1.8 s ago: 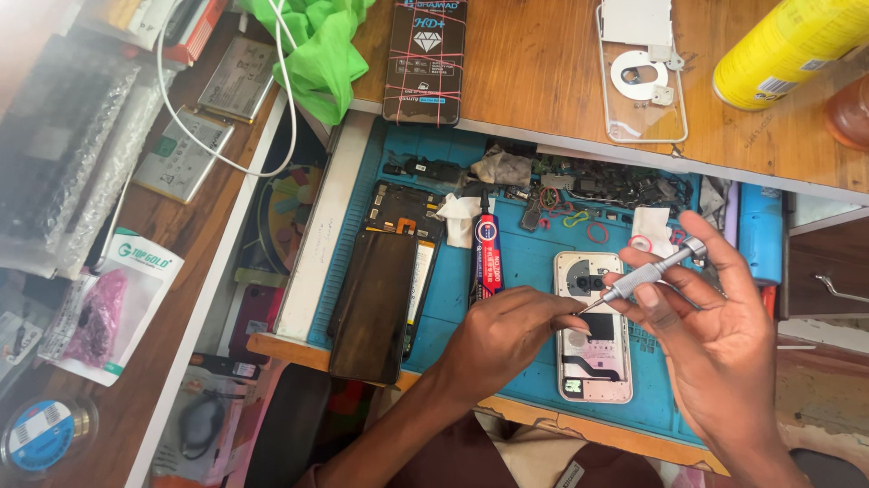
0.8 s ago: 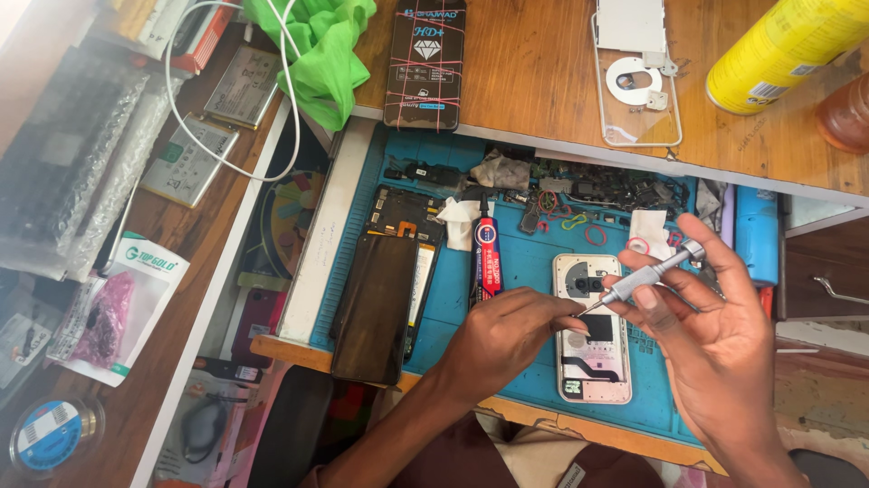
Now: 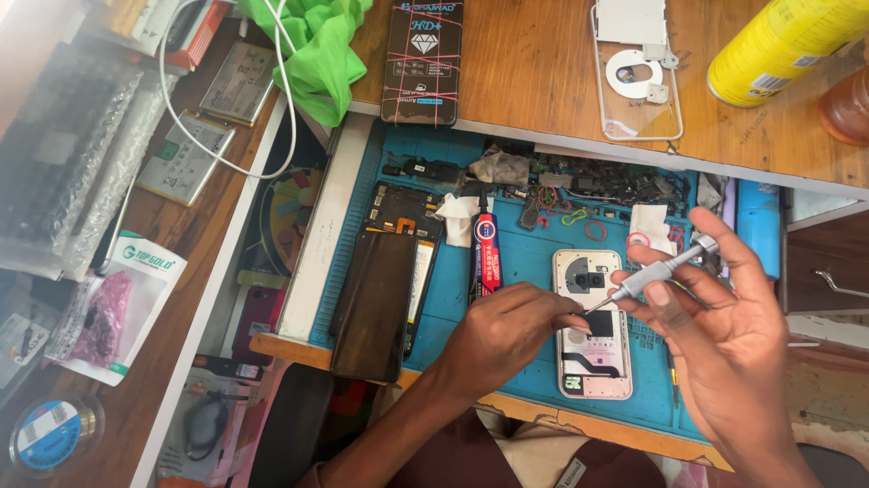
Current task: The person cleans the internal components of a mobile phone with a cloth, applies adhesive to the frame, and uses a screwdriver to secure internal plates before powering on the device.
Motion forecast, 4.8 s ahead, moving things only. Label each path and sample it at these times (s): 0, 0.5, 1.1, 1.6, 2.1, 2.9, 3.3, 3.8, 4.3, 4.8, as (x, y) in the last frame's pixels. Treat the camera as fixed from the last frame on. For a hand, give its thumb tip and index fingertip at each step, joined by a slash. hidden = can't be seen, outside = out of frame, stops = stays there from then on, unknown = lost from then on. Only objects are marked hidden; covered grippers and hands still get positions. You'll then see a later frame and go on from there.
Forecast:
silver precision screwdriver: (654, 272) (689, 353) (693, 351) (691, 352) (692, 351) (663, 376) (664, 388) (670, 389) (671, 381) (667, 382)
left hand: (564, 318)/(573, 308) (577, 360)/(588, 357) (574, 358)/(584, 353) (577, 358)/(583, 351) (578, 358)/(581, 348) (582, 364)/(579, 350) (582, 363)/(581, 350) (580, 361)/(583, 353) (575, 362)/(585, 353) (578, 368)/(581, 356)
right hand: (656, 291)/(696, 215) (680, 360)/(733, 307) (678, 362)/(736, 309) (678, 363)/(732, 309) (680, 366)/(735, 310) (665, 383)/(669, 350) (664, 399)/(676, 382) (667, 401)/(670, 381) (677, 396)/(677, 367) (664, 394)/(664, 369)

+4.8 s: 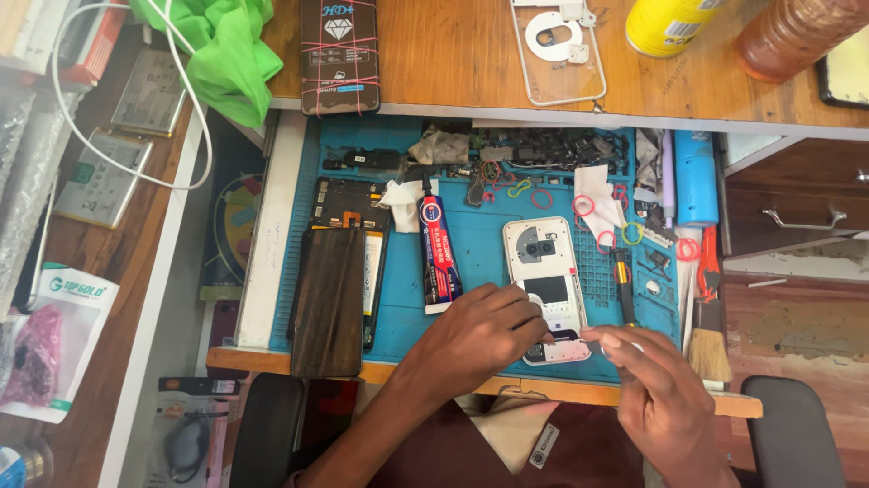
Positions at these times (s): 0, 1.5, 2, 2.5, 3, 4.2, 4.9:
silver precision screwdriver: (618, 344) (618, 312) (640, 317) (614, 332) (605, 331) (602, 333) (596, 339)
left hand: (533, 345)/(534, 332) (545, 339)/(543, 323) (534, 327)/(541, 319) (537, 323)/(528, 314) (536, 327)/(529, 316) (528, 350)/(534, 340) (530, 350)/(536, 338)
right hand: (620, 356)/(610, 333) (609, 319)/(670, 264) (631, 326)/(688, 267) (609, 343)/(653, 282) (596, 343)/(636, 285) (596, 345)/(635, 289) (596, 348)/(624, 294)

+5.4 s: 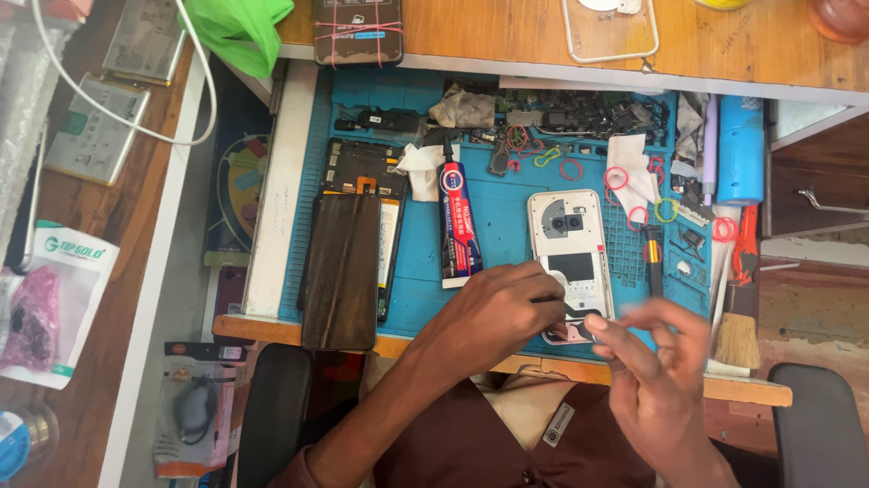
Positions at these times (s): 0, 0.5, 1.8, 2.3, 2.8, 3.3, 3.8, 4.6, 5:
silver precision screwdriver: (614, 333) (609, 330) (589, 331) (628, 286) (649, 288) (647, 288) (630, 296) stops
left hand: (549, 327)/(556, 314) (550, 297)/(535, 291) (544, 296)/(548, 287) (555, 310)/(554, 303) (555, 313)/(550, 301) (549, 310)/(548, 299) (545, 330)/(560, 320) (545, 336)/(559, 331) (546, 337)/(555, 333)
right hand: (608, 346)/(598, 324) (595, 342)/(613, 300) (602, 345)/(597, 311) (622, 297)/(677, 238) (637, 295)/(693, 238) (636, 285)/(665, 239) (614, 300)/(641, 246) stops

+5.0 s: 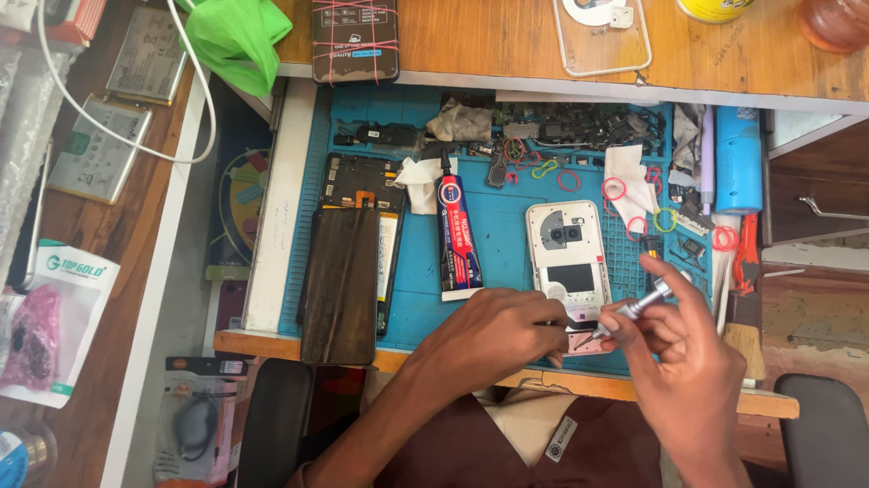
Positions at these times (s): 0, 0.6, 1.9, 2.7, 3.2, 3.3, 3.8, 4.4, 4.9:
silver precision screwdriver: (630, 312) (609, 362) (604, 348) (642, 337) (637, 347) (638, 348) (641, 353) (624, 392) (647, 343)
left hand: (548, 351)/(557, 347) (554, 354)/(545, 335) (544, 355)/(554, 351) (557, 358)/(559, 339) (562, 368)/(556, 343) (564, 368)/(557, 343) (565, 366)/(560, 341) (563, 366)/(566, 343) (559, 363)/(575, 315)
right hand: (613, 319)/(645, 263) (618, 373)/(613, 354) (626, 360)/(603, 338) (624, 348)/(698, 283) (623, 355)/(699, 299) (624, 356)/(704, 301) (627, 362)/(704, 314) (612, 376)/(630, 359) (648, 350)/(695, 294)

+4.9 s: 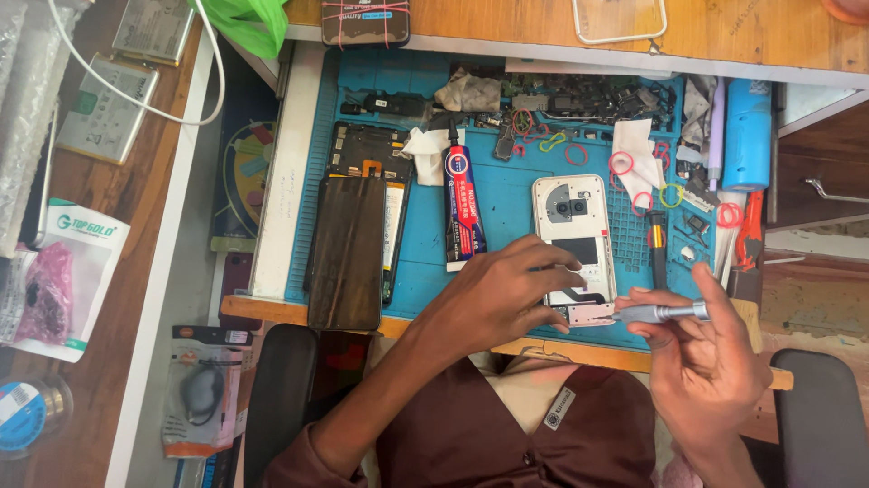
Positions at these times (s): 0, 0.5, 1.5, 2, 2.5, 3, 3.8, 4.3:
silver precision screwdriver: (652, 313) (636, 321) (650, 292) (650, 292) (649, 292) (648, 292) (650, 293) (646, 299)
left hand: (563, 332)/(581, 285) (561, 329)/(576, 287) (556, 327)/(571, 292) (555, 329)/(570, 292) (556, 327)/(570, 292) (556, 328)/(569, 293) (560, 330)/(569, 314) (559, 334)/(582, 328)
right hand: (652, 320)/(703, 264) (643, 325)/(664, 276) (632, 296)/(677, 237) (633, 295)/(681, 236) (633, 296)/(682, 237) (631, 296)/(679, 237) (629, 300)/(688, 236) (628, 305)/(684, 245)

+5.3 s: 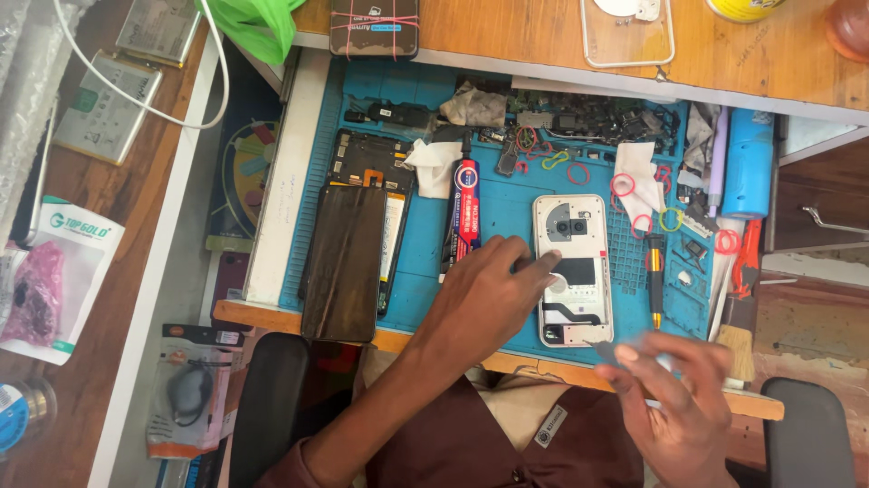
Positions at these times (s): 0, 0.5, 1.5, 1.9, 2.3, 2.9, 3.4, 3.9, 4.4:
silver precision screwdriver: (630, 358) (633, 359) (620, 334) (587, 211) (541, 177) (538, 185) (666, 207) (686, 240) (696, 232)
clear phone case with white ring: (627, 19) (627, 19) (627, 19) (627, 19) (627, 19) (627, 19) (627, 19) outside (709, 18)
left hand: (553, 287)/(556, 257) (537, 283)/(550, 252) (495, 239)/(489, 221) (493, 245)/(480, 216) (490, 241)/(473, 208) (491, 242)/(474, 207) (542, 233)/(538, 215) (657, 59)/(640, 125) (618, 113)/(625, 131)
right hand: (611, 366)/(627, 347) (630, 361)/(617, 346) (622, 341)/(640, 299) (576, 227)/(617, 153) (536, 190)/(568, 117) (532, 196)/(560, 127) (656, 209)/(692, 157) (686, 243)/(713, 183) (694, 239)/(722, 173)

